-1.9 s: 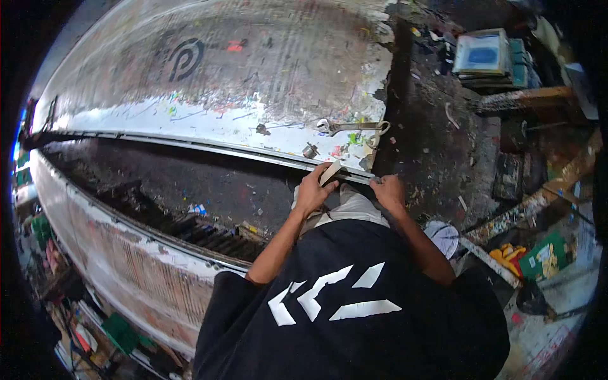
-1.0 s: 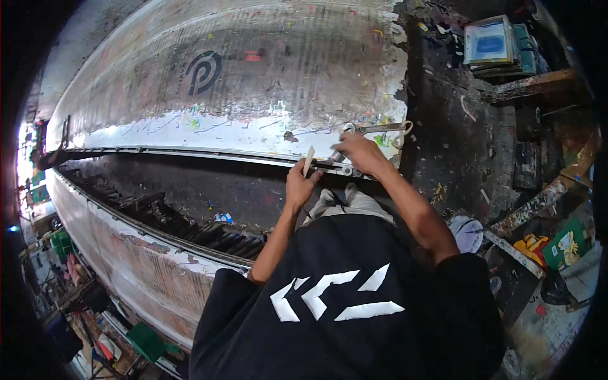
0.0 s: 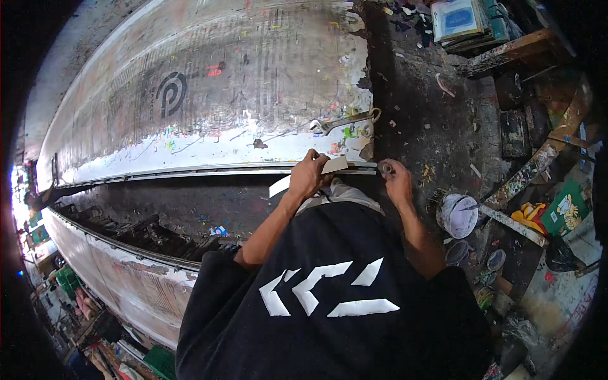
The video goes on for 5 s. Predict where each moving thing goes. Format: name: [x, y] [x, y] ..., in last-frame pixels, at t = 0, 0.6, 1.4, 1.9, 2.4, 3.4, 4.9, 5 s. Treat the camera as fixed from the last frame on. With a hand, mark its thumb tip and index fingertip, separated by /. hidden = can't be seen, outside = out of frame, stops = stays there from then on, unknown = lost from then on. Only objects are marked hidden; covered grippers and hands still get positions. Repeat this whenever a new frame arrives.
adjustable wrench: [342, 122] [342, 122] [332, 148] [336, 145] [326, 149] [313, 171] [187, 162] [190, 164]
flat white spacer strip: [307, 176] [308, 179] [261, 185] [213, 195] [160, 192] [156, 175] stops
metal rail stop with bolt: [317, 168] [317, 168] [317, 168] [317, 168] [312, 163] [300, 169] [178, 171] [178, 171]
metal rail stop with bolt: [385, 168] [374, 167] hidden hidden hidden [347, 169] stops
left hand: [330, 176]/[328, 160] [328, 178]/[325, 162] [270, 190]/[264, 187] [218, 199]/[216, 196] [169, 177]/[161, 170] [169, 178]/[170, 166] [164, 178]/[163, 166] [164, 177]/[163, 166]
right hand: [385, 175]/[384, 162] [383, 174]/[372, 166] [341, 156]/[346, 145] [331, 149]/[341, 149] [334, 157]/[345, 148] [311, 188]/[320, 170] [193, 179]/[194, 160] [192, 178]/[195, 161]

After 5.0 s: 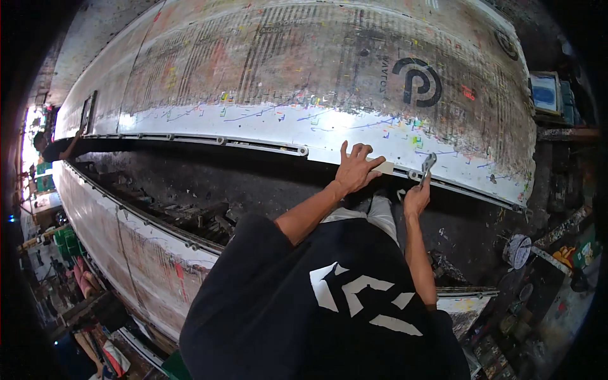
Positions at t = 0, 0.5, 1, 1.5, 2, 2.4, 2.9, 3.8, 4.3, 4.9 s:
adjustable wrench: [426, 171] [407, 165] [413, 165] [401, 166] [413, 178] [416, 181] [415, 182] [409, 170] [411, 181] [441, 176]
metal rail stop with bolt: [414, 175] [400, 171] stops
right hand: [417, 186]/[426, 168] [405, 183]/[413, 163] [407, 179]/[412, 167] [398, 171]/[404, 168] [417, 167]/[411, 171] [408, 187]/[412, 182] [413, 173]/[413, 186] [401, 175]/[408, 178] [404, 177]/[404, 183] [437, 175]/[428, 181]

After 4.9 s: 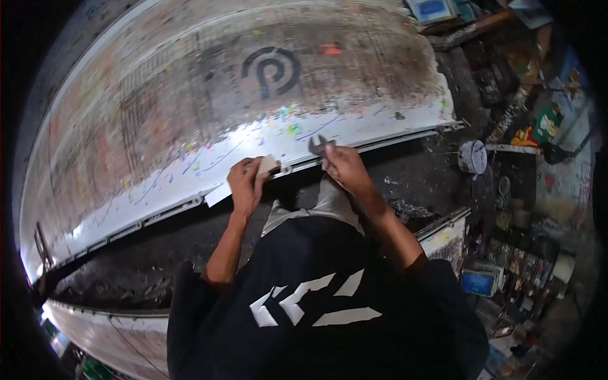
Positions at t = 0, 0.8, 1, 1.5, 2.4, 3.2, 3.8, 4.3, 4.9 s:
adjustable wrench: [329, 152] [401, 136] [377, 141] [375, 140] [385, 141] [379, 138] [378, 158] [387, 143] [387, 148]
flat white spacer strip: [240, 182] [330, 156] stops
metal rail stop with bolt: [443, 128] [406, 136] [379, 143] stops
left hand: [267, 174]/[262, 159] [355, 156]/[354, 142] stops
right hand: [322, 155]/[320, 163] [398, 136]/[406, 137] [372, 142]/[381, 142] [370, 143]/[377, 137] [384, 137]/[385, 148] [375, 143]/[378, 139] [377, 157]/[375, 172] [376, 143]/[382, 146] [377, 148]/[379, 157]

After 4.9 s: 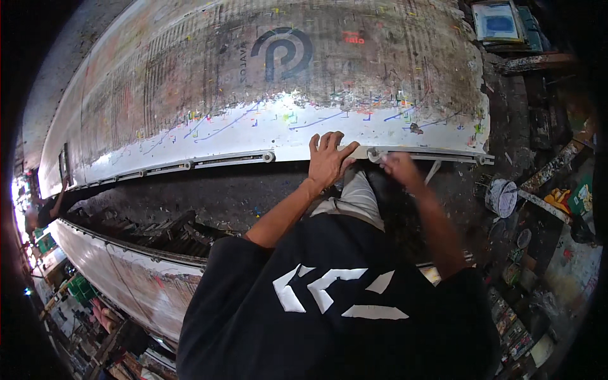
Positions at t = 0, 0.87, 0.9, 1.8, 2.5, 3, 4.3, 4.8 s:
adjustable wrench: [393, 161] [393, 152] [393, 152] [380, 168] [373, 169] [357, 169] [357, 175] [485, 166]
flat white spacer strip: [320, 154] [321, 154] [321, 154] [326, 153] [371, 151] [364, 147] [367, 148] [390, 152]
left hand: [354, 159]/[357, 144] [354, 160]/[358, 143] [354, 160]/[358, 143] [357, 160]/[361, 144] [367, 159]/[373, 149] [363, 156]/[372, 152] [363, 151]/[364, 144] [424, 156]/[417, 141]
right hand: [381, 157]/[383, 167] [383, 149]/[398, 156] [383, 150]/[396, 156] [379, 166]/[375, 173] [374, 166]/[363, 167] [366, 162]/[354, 165] [374, 157]/[365, 160] [475, 159]/[479, 163]

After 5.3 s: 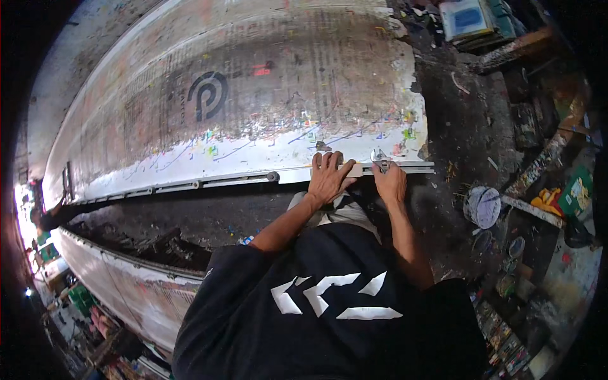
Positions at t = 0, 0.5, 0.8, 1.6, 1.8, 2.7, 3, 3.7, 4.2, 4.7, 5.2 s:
adjustable wrench: [383, 164] [378, 167] [380, 166] [376, 170] [378, 170] [402, 170] [392, 174] [387, 170] [377, 185] [373, 186] [407, 135]
metal rail stop with bolt: [380, 168] [369, 172] [368, 171] [364, 171] [366, 171] stops
right hand: [376, 164]/[386, 166] [368, 168]/[378, 167] [369, 167]/[381, 166] [373, 173]/[381, 165] [375, 172]/[384, 165] [397, 166]/[399, 174] [385, 168]/[392, 172] [381, 170]/[386, 177] [378, 178]/[372, 190] [376, 181]/[367, 187] [406, 135]/[405, 147]

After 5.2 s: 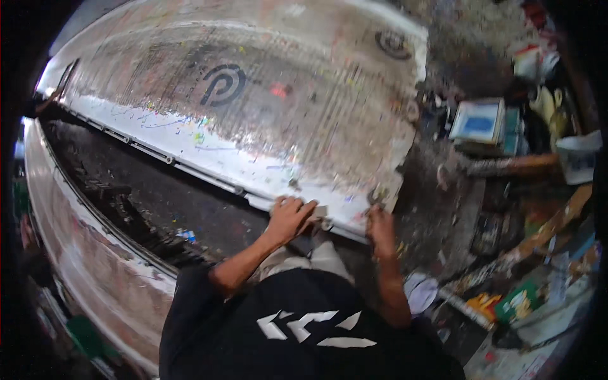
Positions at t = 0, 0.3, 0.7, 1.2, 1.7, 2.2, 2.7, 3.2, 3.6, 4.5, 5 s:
adjustable wrench: [374, 207] [342, 191] [278, 212] [279, 288] [221, 288] [227, 287] [258, 301] [279, 285] [286, 284] [288, 306] [271, 311]
flat white spacer strip: [287, 207] [239, 223] [250, 344] [271, 309] [299, 323] [308, 318] [301, 318] stops
metal rail stop with bolt: hidden hidden hidden [221, 296] [223, 293] [229, 291] [263, 306] [299, 318] stops
metal rail stop with bolt: hidden hidden hidden [212, 296] [228, 299] [245, 302] [261, 304] [275, 296] [286, 299] [290, 311] [290, 310]
left hand: [309, 217]/[312, 201] [244, 224]/[234, 219] [224, 344]/[225, 344] [268, 311]/[266, 309] [296, 317]/[290, 319] [304, 313]/[305, 314] [302, 312]/[300, 314] [298, 311]/[296, 314] stops
right hand: [373, 206]/[368, 216] [338, 197]/[341, 198] [281, 220]/[285, 218] [282, 291]/[281, 283] [228, 291]/[218, 284] [234, 291]/[224, 284] [265, 301]/[255, 295] [261, 289]/[269, 281] [279, 296]/[288, 288] [292, 309]/[284, 309] [275, 316]/[276, 306]

